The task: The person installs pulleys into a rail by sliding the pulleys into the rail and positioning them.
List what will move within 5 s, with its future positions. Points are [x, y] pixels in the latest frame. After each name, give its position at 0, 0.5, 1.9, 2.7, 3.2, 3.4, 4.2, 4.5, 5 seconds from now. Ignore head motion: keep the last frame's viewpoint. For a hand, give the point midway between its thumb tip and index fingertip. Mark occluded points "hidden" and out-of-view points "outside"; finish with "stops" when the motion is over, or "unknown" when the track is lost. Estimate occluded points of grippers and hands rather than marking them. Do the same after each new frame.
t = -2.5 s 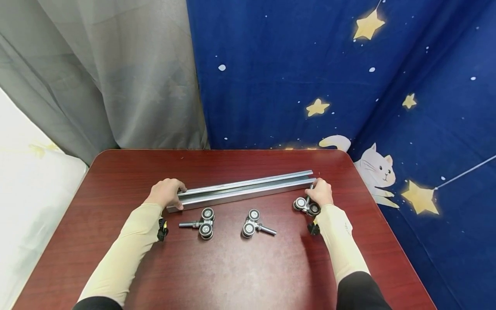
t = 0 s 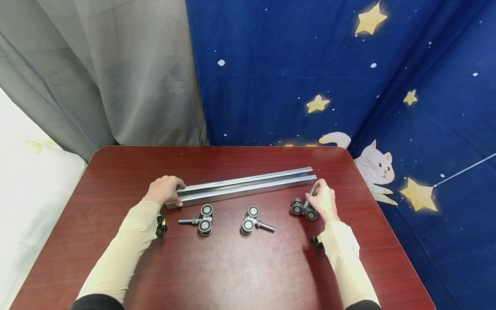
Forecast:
right hand: [307, 192] [304, 199] stops

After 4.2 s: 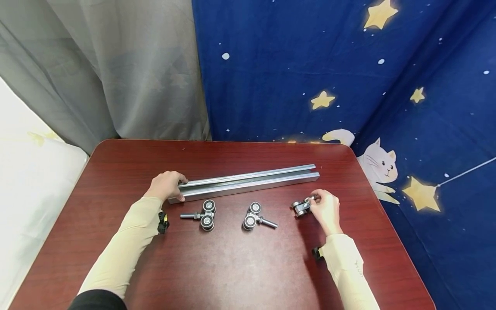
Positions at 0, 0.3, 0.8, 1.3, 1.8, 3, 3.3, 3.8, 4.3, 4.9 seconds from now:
metal four-wheel pulley with threaded bolt: [301, 208] [301, 207] [302, 207] [302, 207] [305, 206] [314, 192] [316, 190] [320, 187] [323, 185] [329, 184]
right hand: [307, 198] [307, 196] [307, 197] [307, 197] [308, 195] [319, 180] [322, 177] [326, 176] [328, 174] [335, 173]

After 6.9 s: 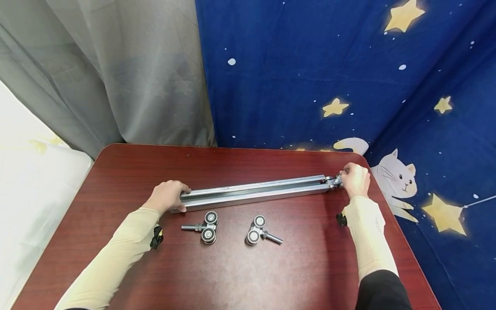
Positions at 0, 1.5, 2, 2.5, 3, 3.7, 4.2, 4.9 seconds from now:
metal four-wheel pulley with threaded bolt: [332, 182] [324, 182] [323, 183] [319, 182] [313, 182] [309, 183] [301, 184] [295, 185]
right hand: [340, 171] [331, 172] [331, 172] [325, 172] [319, 174] [314, 175] [306, 177] [298, 178]

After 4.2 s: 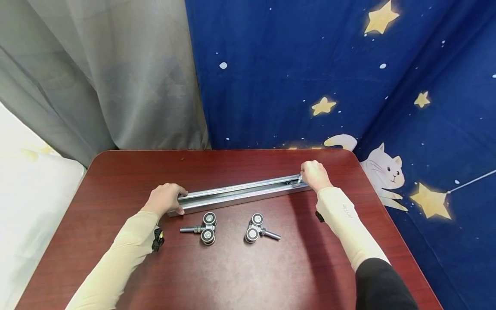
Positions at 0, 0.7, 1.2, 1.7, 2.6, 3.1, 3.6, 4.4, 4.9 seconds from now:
metal four-wheel pulley with threaded bolt: [295, 182] [289, 183] [284, 183] [287, 183] stops
left hand: [180, 204] [180, 204] [179, 204] [180, 205] [181, 207] [200, 192] [270, 174] [297, 174] [294, 176]
right hand: [299, 174] [292, 175] [287, 176] [304, 169] [307, 182] stops

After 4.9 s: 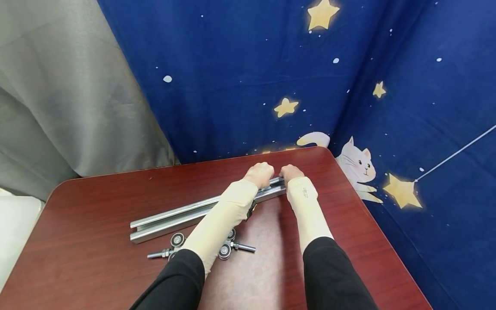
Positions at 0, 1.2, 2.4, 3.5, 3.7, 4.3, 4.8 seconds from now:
metal four-wheel pulley with threaded bolt: [264, 186] [266, 185] [251, 191] [232, 195] [229, 197] [216, 200] [204, 204]
left hand: [263, 182] [263, 182] [246, 187] [224, 194] [220, 196] [205, 199] [188, 203]

